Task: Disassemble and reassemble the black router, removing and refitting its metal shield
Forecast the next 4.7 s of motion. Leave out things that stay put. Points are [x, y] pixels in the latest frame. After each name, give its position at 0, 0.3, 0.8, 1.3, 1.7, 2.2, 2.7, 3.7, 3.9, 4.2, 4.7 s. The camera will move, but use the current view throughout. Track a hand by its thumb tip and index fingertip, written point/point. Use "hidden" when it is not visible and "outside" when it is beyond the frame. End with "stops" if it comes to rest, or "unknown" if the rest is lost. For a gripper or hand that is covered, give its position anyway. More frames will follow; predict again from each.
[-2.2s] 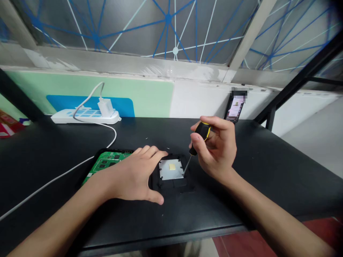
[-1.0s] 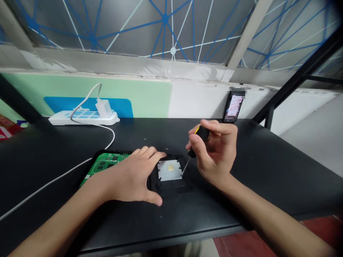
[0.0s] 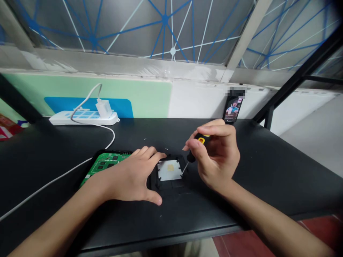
black and yellow screwdriver: [193, 152] [196, 155] [192, 152] [190, 154] [193, 152] [193, 151] [198, 152] [205, 148] stops
left hand: [161, 200]/[167, 158] [161, 201]/[167, 159] [162, 202]/[167, 158] [162, 200]/[167, 159] [162, 202]/[166, 158] [162, 202]/[166, 158] [162, 201]/[167, 156] [153, 208]/[163, 159] stops
right hand: [190, 142]/[197, 131] [213, 144]/[201, 140] [207, 139]/[201, 132] [189, 144]/[198, 135] [212, 141]/[201, 133] [212, 138]/[198, 126] [188, 140]/[188, 137] [240, 100]/[244, 97] [239, 103]/[246, 98] [235, 106]/[242, 98] [237, 107]/[243, 105]

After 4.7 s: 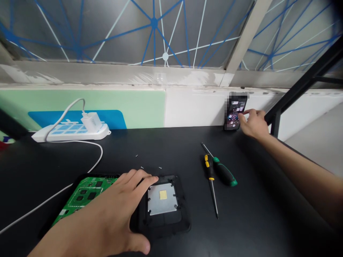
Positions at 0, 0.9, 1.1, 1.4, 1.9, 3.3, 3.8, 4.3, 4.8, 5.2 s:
black and yellow screwdriver: [211, 176] [210, 178] [208, 178] [203, 175] [177, 202] [175, 208] [170, 226] hidden hidden hidden
left hand: [143, 249]/[155, 180] [148, 248]/[159, 180] [149, 249]/[159, 180] [149, 248]/[159, 179] [150, 245]/[160, 180] [151, 245]/[160, 180] [150, 245]/[161, 187] [150, 247]/[160, 190] stops
right hand: [240, 114]/[246, 111] [199, 154]/[211, 155] [196, 157]/[207, 157] [194, 155]/[196, 151] [201, 166]/[202, 143] [207, 174]/[198, 153] [182, 179]/[190, 171] [206, 196]/[192, 186] [179, 186]/[189, 177] [209, 193]/[200, 178]

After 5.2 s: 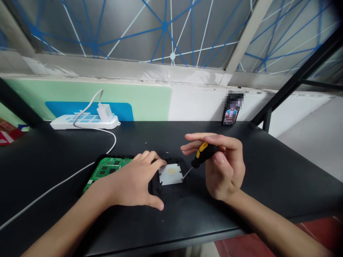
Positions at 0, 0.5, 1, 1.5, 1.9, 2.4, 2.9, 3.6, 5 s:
black and yellow screwdriver: [198, 160] [197, 157] [196, 157] [196, 161] [198, 160] [198, 153] [197, 138] [187, 140] [175, 149]
left hand: [163, 207]/[167, 169] [164, 207]/[167, 169] [165, 208]/[167, 169] [165, 208]/[167, 168] [163, 208]/[167, 168] [163, 207]/[168, 169] [163, 215]/[170, 168] [162, 159]/[160, 158] [167, 211]/[163, 171]
right hand: [213, 155]/[208, 141] [202, 152]/[208, 132] [190, 153]/[201, 133] [197, 154]/[203, 139] [216, 155]/[207, 138] [208, 145]/[211, 124] [208, 128]/[214, 120] [196, 129]/[201, 124] [174, 139]/[181, 121]

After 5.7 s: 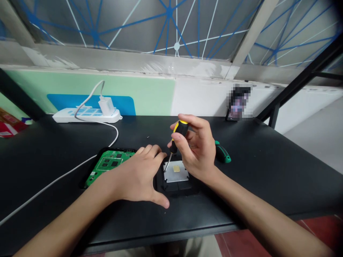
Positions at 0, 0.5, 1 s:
black and yellow screwdriver: [175, 146] [166, 143] [166, 143]
right hand: [173, 137]/[179, 117] [158, 147]/[161, 125] [163, 143]/[164, 125]

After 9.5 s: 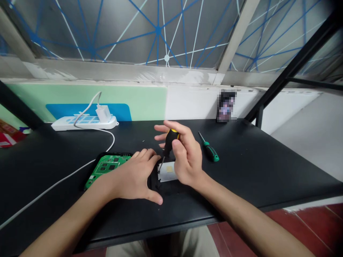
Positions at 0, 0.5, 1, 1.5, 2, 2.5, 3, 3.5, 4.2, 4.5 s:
black and yellow screwdriver: [168, 148] [168, 148] [170, 144] [183, 131] [178, 133] [180, 129] [187, 133] [192, 151] [188, 146] [188, 146]
left hand: [165, 202]/[163, 165] [165, 201]/[163, 164] [163, 202]/[162, 164] [163, 188]/[162, 159] [159, 159]/[158, 155] [157, 152]/[155, 154] [161, 160]/[159, 154] [169, 202]/[169, 163] [163, 198]/[165, 161] [162, 199]/[165, 160]
right hand: [172, 141]/[163, 123] [176, 140]/[166, 124] [173, 137]/[177, 116] [190, 119]/[193, 112] [186, 120]/[187, 116] [189, 118]/[190, 113] [188, 121]/[187, 121] [183, 142]/[181, 138] [174, 186]/[169, 160] [171, 183]/[166, 164]

